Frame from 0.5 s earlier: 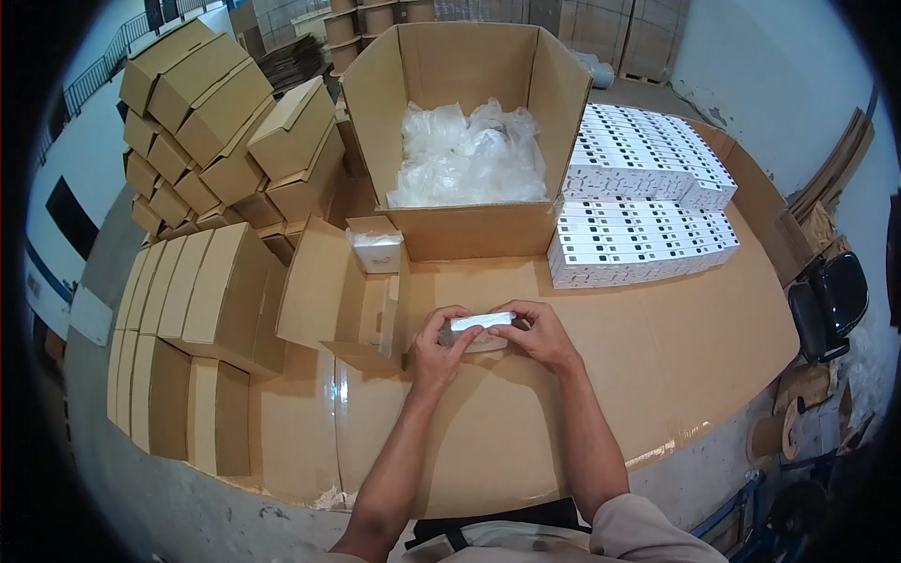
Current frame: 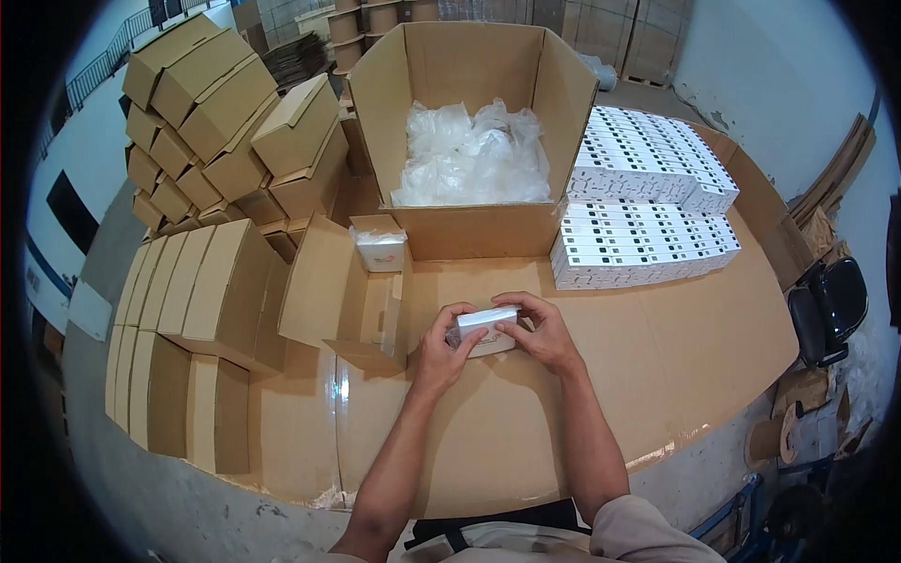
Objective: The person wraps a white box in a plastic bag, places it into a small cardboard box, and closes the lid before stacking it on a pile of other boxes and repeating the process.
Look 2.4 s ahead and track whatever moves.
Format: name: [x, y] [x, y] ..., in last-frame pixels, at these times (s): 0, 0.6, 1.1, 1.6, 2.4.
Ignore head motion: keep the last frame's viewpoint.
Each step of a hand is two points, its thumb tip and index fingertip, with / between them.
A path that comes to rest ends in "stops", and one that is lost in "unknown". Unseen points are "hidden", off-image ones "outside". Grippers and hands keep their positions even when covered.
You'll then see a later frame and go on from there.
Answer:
white box in a plastic bag: [487, 329] [488, 330] [494, 267] [383, 224] [372, 247]
left hand: [484, 331]/[472, 312] [489, 335]/[466, 306] [490, 351]/[486, 328] stops
right hand: [496, 327]/[494, 302] [500, 325]/[499, 310] [521, 283]/[529, 264] [422, 232]/[415, 213] [395, 245]/[385, 233]

